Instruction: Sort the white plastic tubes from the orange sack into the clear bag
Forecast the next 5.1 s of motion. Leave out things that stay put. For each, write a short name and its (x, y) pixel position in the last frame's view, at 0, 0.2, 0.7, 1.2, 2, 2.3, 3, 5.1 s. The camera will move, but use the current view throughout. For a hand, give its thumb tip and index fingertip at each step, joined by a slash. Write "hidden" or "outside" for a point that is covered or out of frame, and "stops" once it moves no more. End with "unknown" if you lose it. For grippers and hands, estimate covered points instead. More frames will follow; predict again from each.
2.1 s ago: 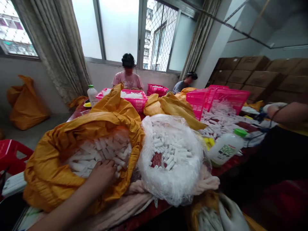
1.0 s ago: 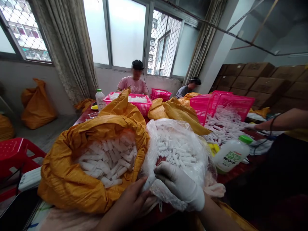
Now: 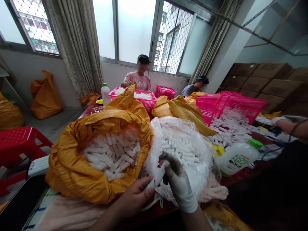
translucent white plastic tube: (151, 185) (149, 184) (155, 191) (154, 181) (154, 184) hidden hidden hidden
small white plastic insert: (161, 172) (169, 164) hidden hidden hidden hidden hidden hidden
left hand: (155, 186)/(161, 181) (154, 186)/(159, 179) (159, 197)/(162, 190) (157, 186)/(158, 178) (160, 189)/(162, 185) (141, 175)/(143, 174) (131, 162)/(133, 157) (137, 177)/(138, 172)
right hand: (164, 165)/(163, 156) (173, 162)/(172, 151) (158, 174)/(157, 175) (163, 168)/(165, 160) (158, 175)/(158, 171) (201, 188)/(203, 184) unknown

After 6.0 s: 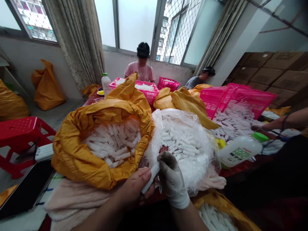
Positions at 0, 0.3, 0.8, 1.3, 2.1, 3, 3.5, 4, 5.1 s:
translucent white plastic tube: hidden hidden hidden (140, 160) (151, 170) (154, 178) hidden hidden hidden
translucent white plastic tube: hidden hidden hidden hidden hidden hidden hidden (137, 165) (149, 169)
left hand: (152, 170)/(155, 181) (155, 175)/(156, 178) (129, 155)/(132, 150) (140, 162)/(138, 155) (155, 175)/(158, 173) (161, 185)/(164, 177) (124, 156)/(127, 156) (138, 169)/(139, 157) (150, 177)/(154, 172)
right hand: (158, 162)/(159, 156) (184, 179)/(186, 175) (194, 167)/(190, 162) (167, 155)/(163, 143) (160, 161)/(156, 155) (161, 169)/(162, 164) (214, 193)/(212, 188) (160, 154)/(159, 151) (157, 166)/(159, 158)

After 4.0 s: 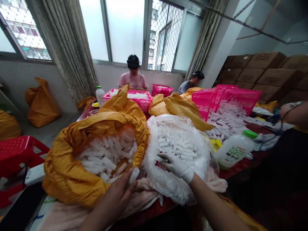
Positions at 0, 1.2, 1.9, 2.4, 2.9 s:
translucent white plastic tube: (133, 176) (145, 179) hidden hidden hidden
left hand: (134, 180)/(135, 168) (146, 187)/(151, 182) (139, 182)/(143, 185) (123, 170)/(122, 165) (135, 175)/(139, 161)
right hand: (157, 162)/(155, 158) (153, 176)/(154, 167) unknown

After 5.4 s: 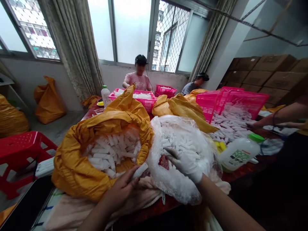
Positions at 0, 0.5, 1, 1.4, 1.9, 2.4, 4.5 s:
translucent white plastic tube: (140, 171) (149, 177) (151, 174) hidden hidden hidden hidden
left hand: (138, 178)/(140, 167) (150, 183)/(151, 172) (147, 183)/(151, 170) (150, 187)/(154, 177) (124, 175)/(124, 177) (142, 182)/(144, 173) (133, 175)/(132, 170)
right hand: (165, 155)/(162, 151) (156, 165)/(158, 156) (157, 164)/(158, 163) (176, 180)/(180, 175) (205, 179)/(202, 174) (169, 159)/(167, 152) (176, 156)/(177, 149)

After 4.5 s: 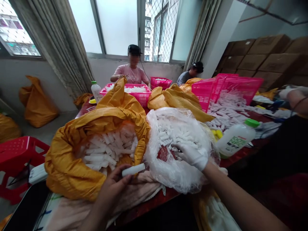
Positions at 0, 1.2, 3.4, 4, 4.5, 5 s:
translucent white plastic tube: (133, 170) (151, 183) hidden hidden hidden hidden
translucent white plastic tube: hidden hidden (132, 166) (150, 179) (149, 186) (149, 179)
small white plastic insert: hidden hidden hidden (169, 159) (152, 177) hidden
left hand: (131, 172)/(130, 166) (146, 183)/(155, 191) (136, 173)/(139, 164) (152, 184)/(152, 171) (150, 186)/(157, 185) (151, 182)/(156, 182)
right hand: (173, 149)/(174, 142) (160, 164)/(161, 159) (174, 147)/(173, 142) (176, 145)/(169, 144) (152, 163)/(151, 163) (156, 168)/(157, 164)

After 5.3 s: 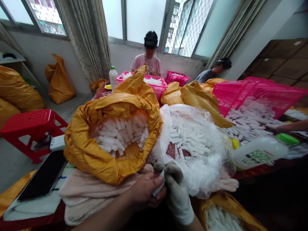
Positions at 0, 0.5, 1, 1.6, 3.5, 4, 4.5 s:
translucent white plastic tube: hidden hidden (139, 149) (158, 170) hidden hidden hidden
translucent white plastic tube: hidden hidden hidden hidden (133, 145) (151, 161) (161, 167)
small white plastic insert: hidden hidden hidden hidden hidden (170, 144) (174, 153)
left hand: (166, 176)/(166, 187) (144, 142)/(148, 142) (144, 149)/(144, 146) (163, 175)/(164, 174) (132, 148)/(134, 145) (152, 165)/(154, 158) (158, 172)/(162, 168)
right hand: (169, 174)/(170, 172) (229, 183)/(224, 176) (174, 145)/(172, 142) (164, 165)/(164, 157) unknown

